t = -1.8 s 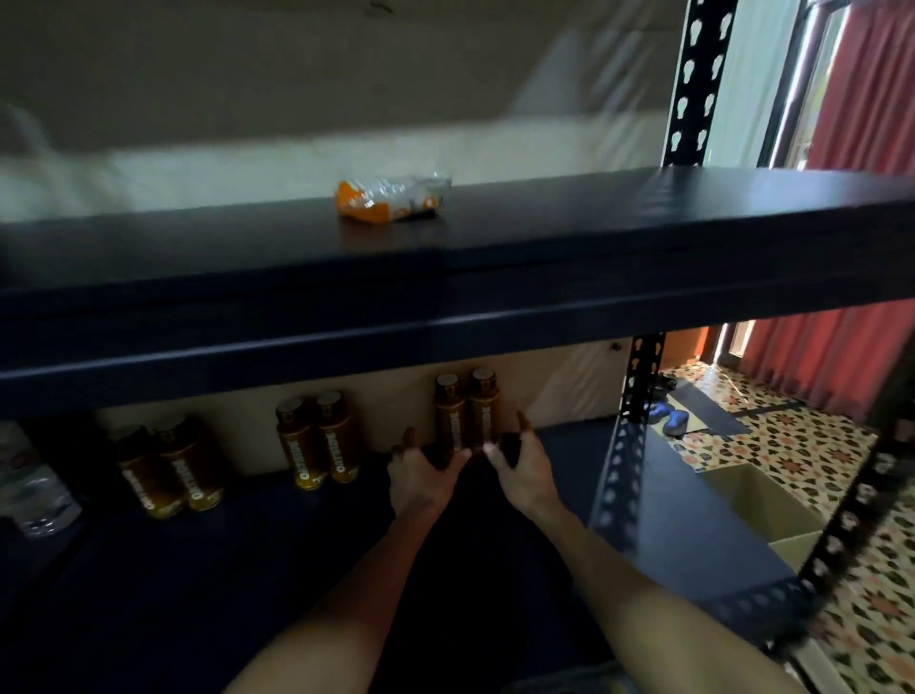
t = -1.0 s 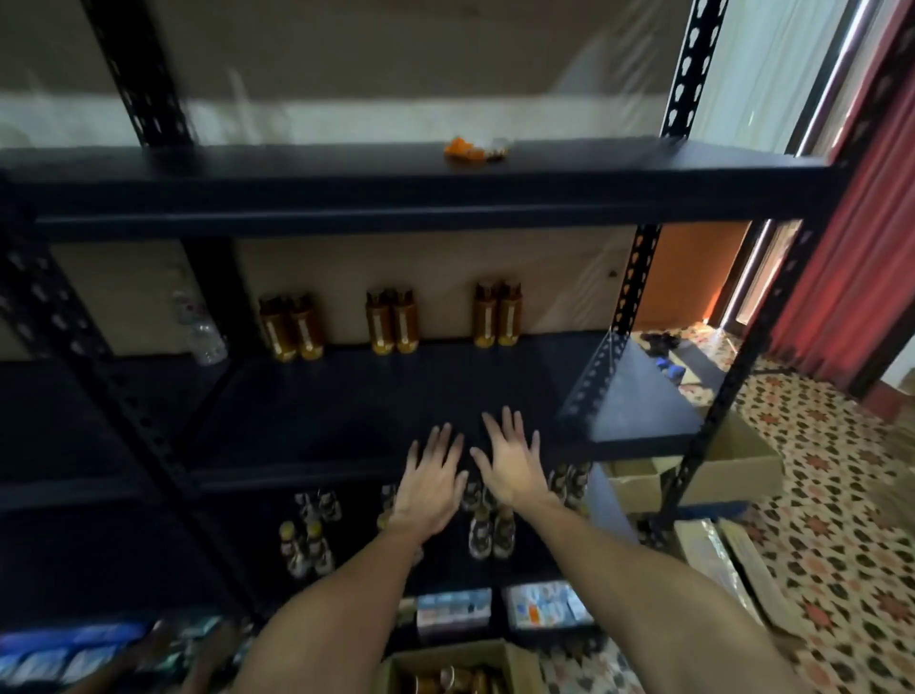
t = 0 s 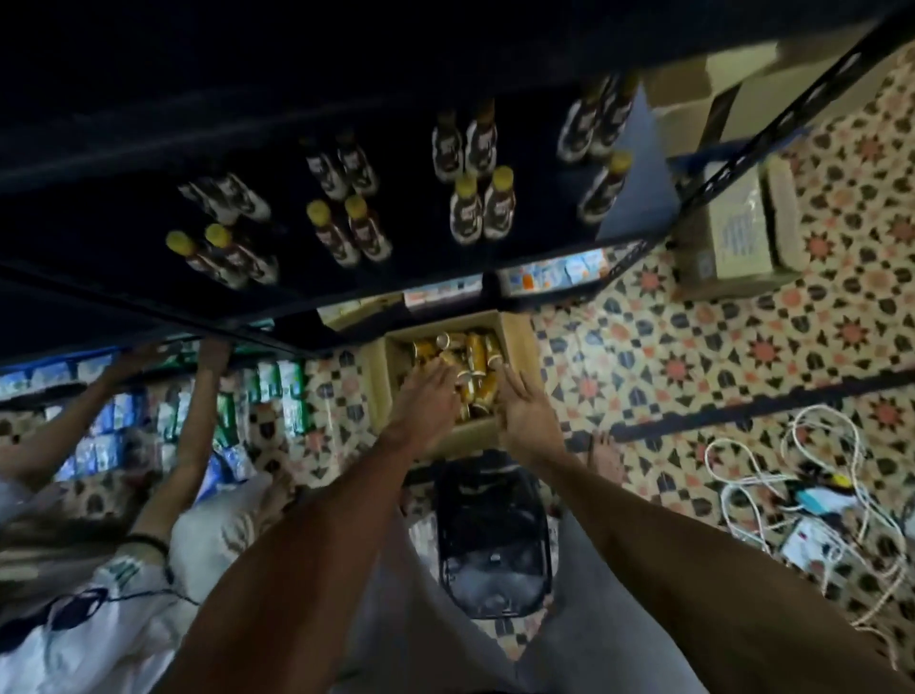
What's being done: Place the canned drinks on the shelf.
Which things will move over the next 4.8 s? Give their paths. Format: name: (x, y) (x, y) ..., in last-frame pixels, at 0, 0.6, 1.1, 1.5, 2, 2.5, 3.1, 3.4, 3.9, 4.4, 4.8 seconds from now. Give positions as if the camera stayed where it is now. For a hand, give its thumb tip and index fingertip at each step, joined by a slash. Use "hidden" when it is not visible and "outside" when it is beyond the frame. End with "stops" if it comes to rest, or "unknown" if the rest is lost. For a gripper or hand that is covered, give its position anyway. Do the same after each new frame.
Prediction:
amber Oatside drink can: (439, 379) (439, 379) (439, 380) (435, 385) (430, 399) (417, 393) (403, 365) (378, 286) outside outside outside
amber Oatside drink can: (455, 368) (455, 368) (450, 364) (451, 374) (452, 386) (451, 386) (466, 377) (457, 290) outside outside outside
left hand: (459, 391)/(455, 365) (443, 390)/(439, 392) (448, 371)/(424, 374) (439, 384)/(437, 380) (442, 384)/(438, 385) (433, 378)/(415, 372) (431, 346)/(399, 331) (413, 265)/(369, 234) outside outside outside
right hand: (499, 405)/(502, 364) (464, 398)/(467, 378) (447, 369)/(461, 361) (445, 386)/(454, 380) (439, 396)/(445, 379) (436, 395)/(439, 378) (437, 396)/(444, 357) (425, 314)/(432, 267) outside outside outside

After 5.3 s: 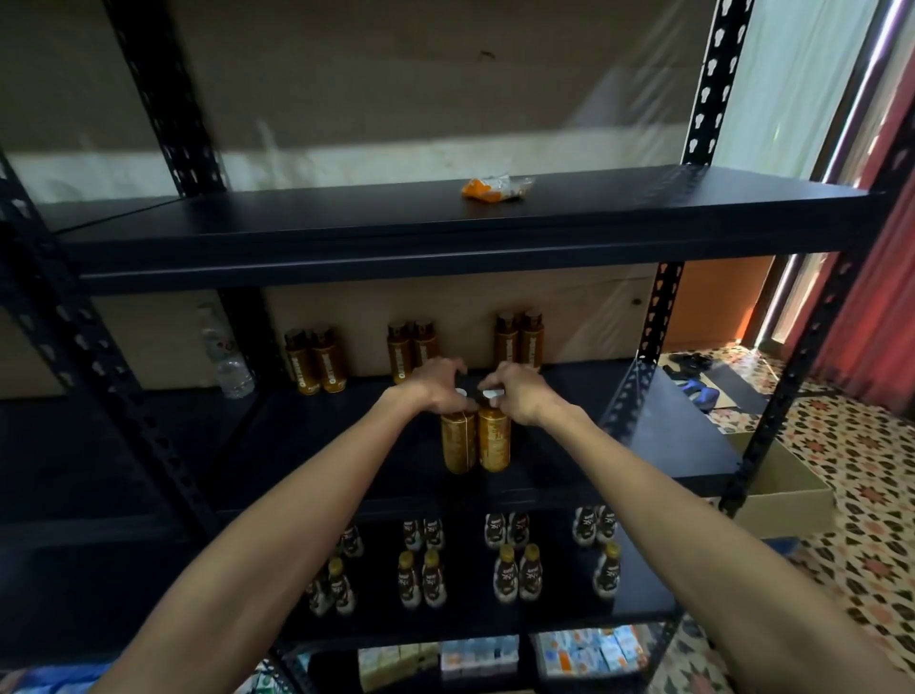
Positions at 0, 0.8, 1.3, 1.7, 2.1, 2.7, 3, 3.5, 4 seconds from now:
amber Oatside drink can: (457, 435) (458, 435) (459, 434) (459, 432) (458, 434) (457, 433) (460, 432) (568, 418) (608, 378)
amber Oatside drink can: (493, 434) (492, 433) (492, 433) (493, 431) (492, 432) (492, 431) (494, 430) (600, 417) (636, 375)
left hand: (473, 404)/(462, 372) (473, 405)/(463, 376) (460, 414)/(464, 382) (460, 412)/(465, 384) (460, 411)/(465, 383) (467, 425)/(447, 362) (477, 432)/(448, 402) (591, 423)/(562, 402) (630, 381)/(606, 358)
right hand: (492, 400)/(478, 386) (490, 399)/(480, 385) (494, 401)/(488, 386) (493, 406)/(486, 385) (485, 409)/(492, 381) (482, 426)/(497, 374) (484, 434)/(502, 409) (595, 417)/(609, 403) (632, 378)/(636, 368)

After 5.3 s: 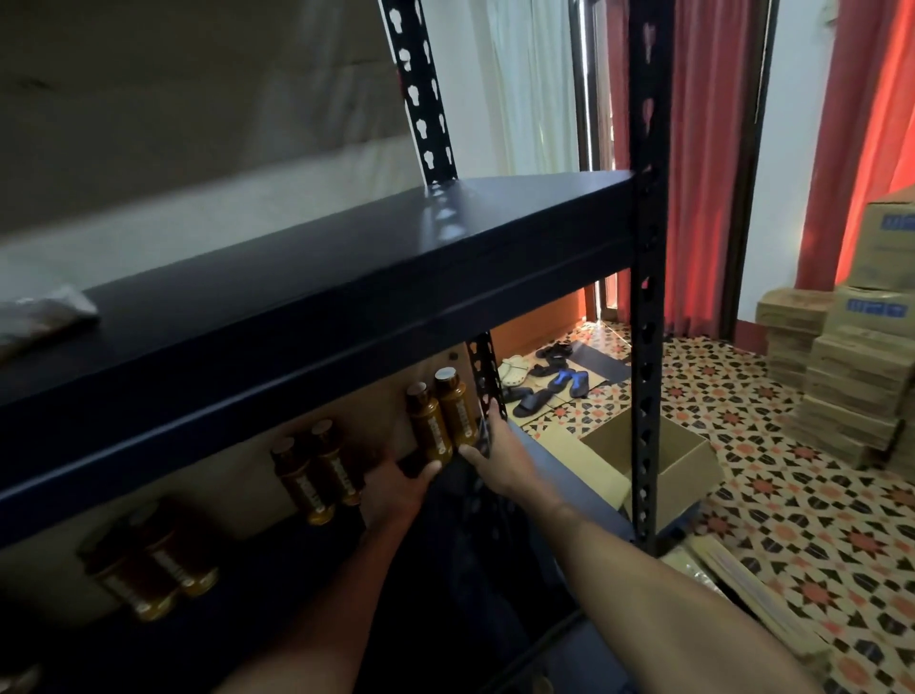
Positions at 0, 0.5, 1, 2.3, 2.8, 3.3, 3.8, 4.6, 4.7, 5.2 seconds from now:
left hand: (437, 461)/(397, 453) (389, 608)/(363, 592) outside outside outside outside outside outside outside outside
right hand: (458, 447)/(494, 398) (400, 591)/(447, 511) outside outside outside unknown

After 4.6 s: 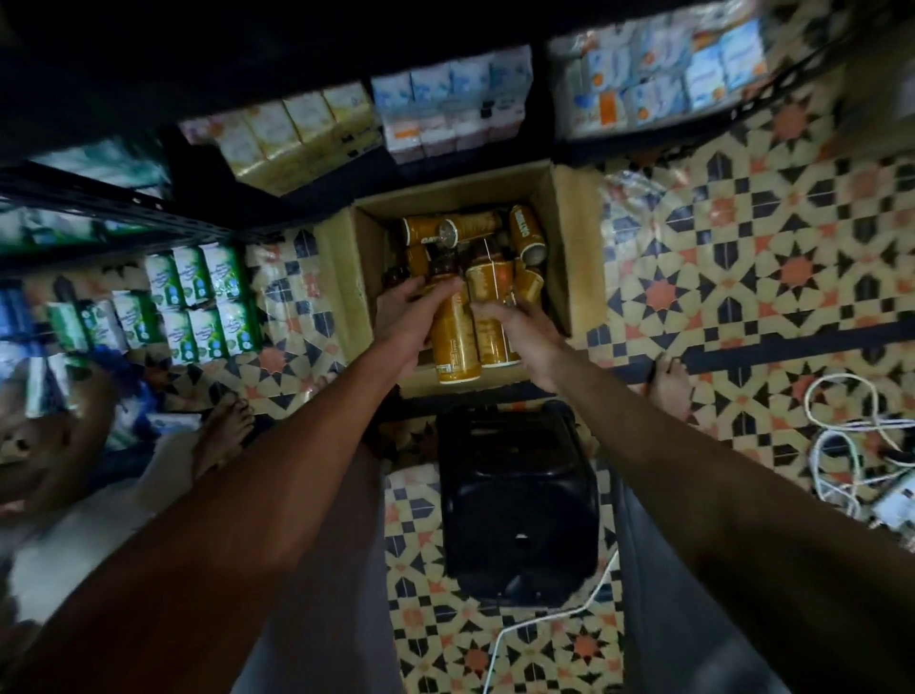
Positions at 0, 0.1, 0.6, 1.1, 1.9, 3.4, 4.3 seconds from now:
amber Oatside drink can: (452, 329) (452, 334) (425, 611) hidden hidden hidden hidden
amber Oatside drink can: (493, 306) (499, 316) (629, 418) hidden hidden hidden hidden
left hand: (462, 281)/(443, 277) (464, 280)/(441, 275) (509, 303)/(429, 264) unknown
right hand: (473, 307)/(480, 295) (477, 316)/(488, 299) (525, 446)/(539, 338) unknown

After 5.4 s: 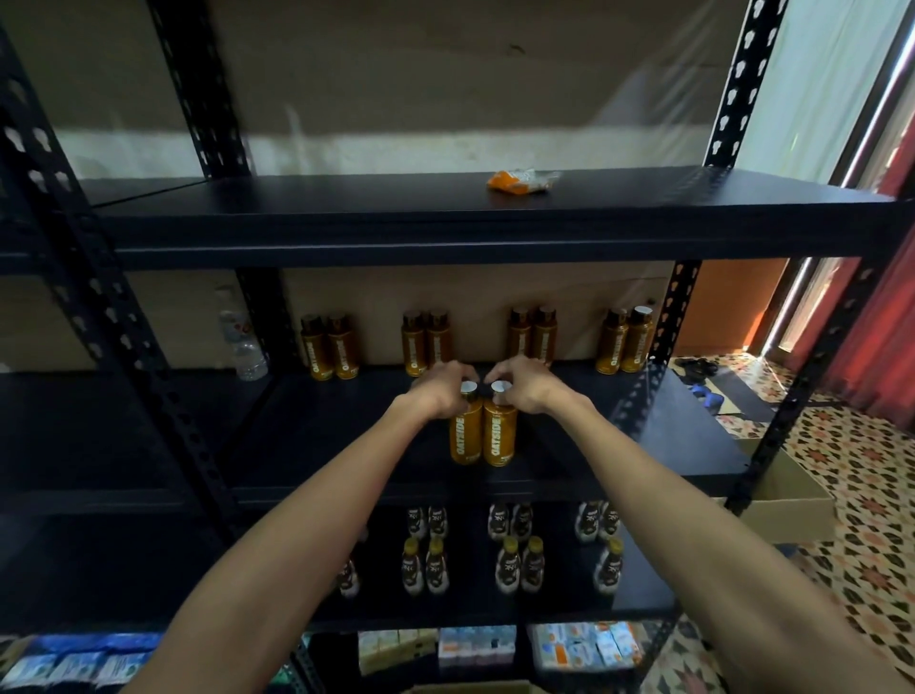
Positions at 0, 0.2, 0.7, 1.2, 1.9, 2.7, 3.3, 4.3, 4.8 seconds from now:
amber Oatside drink can: (465, 425) (466, 425) (465, 421) (371, 409) (267, 384) stops
amber Oatside drink can: (499, 425) (499, 425) (499, 423) (405, 410) (303, 386) (293, 379) stops
left hand: (466, 402)/(477, 377) (468, 406)/(477, 368) (479, 419)/(457, 399) (381, 406)/(362, 391) (274, 388)/(266, 378) (270, 380)/(235, 389) (345, 429)/(337, 438) (478, 651)/(478, 631) outside
right hand: (495, 400)/(486, 383) (499, 402)/(486, 384) (500, 439)/(508, 414) (405, 425)/(412, 407) (297, 400)/(317, 381) (300, 390)/(323, 366) (381, 433)/(386, 412) (498, 678)/(500, 635) outside

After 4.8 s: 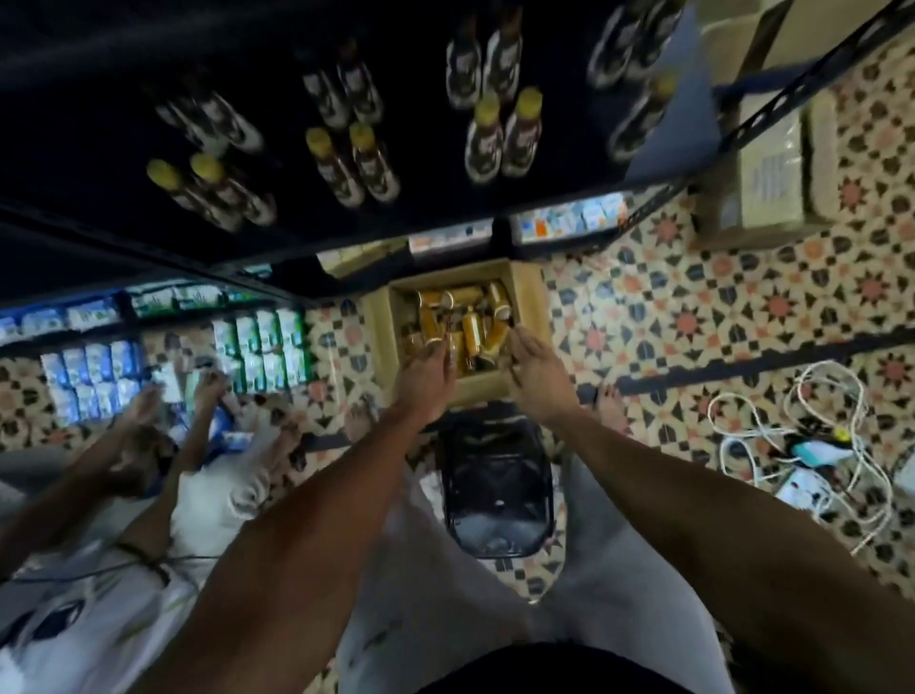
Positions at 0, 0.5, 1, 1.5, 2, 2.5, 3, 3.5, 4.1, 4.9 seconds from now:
amber Oatside drink can: (462, 296) (462, 296) (462, 296) (465, 304) (464, 329) (450, 339) (430, 316) (371, 161) outside outside
amber Oatside drink can: (495, 339) (495, 339) (493, 338) (490, 340) (485, 336) (480, 342) (487, 310) (483, 138) outside outside
left hand: (450, 362)/(444, 339) (458, 354)/(454, 339) (458, 307)/(448, 287) (469, 311)/(457, 315) (470, 349)/(461, 338) (475, 333)/(467, 340) (471, 314)/(437, 283) (443, 157)/(388, 94) outside unknown
right hand: (503, 365)/(512, 333) (493, 359)/(493, 359) (493, 337)/(495, 336) (478, 341)/(493, 342) (471, 346)/(481, 334) (461, 359)/(473, 334) (464, 337)/(483, 280) (436, 209)/(480, 65) outside unknown

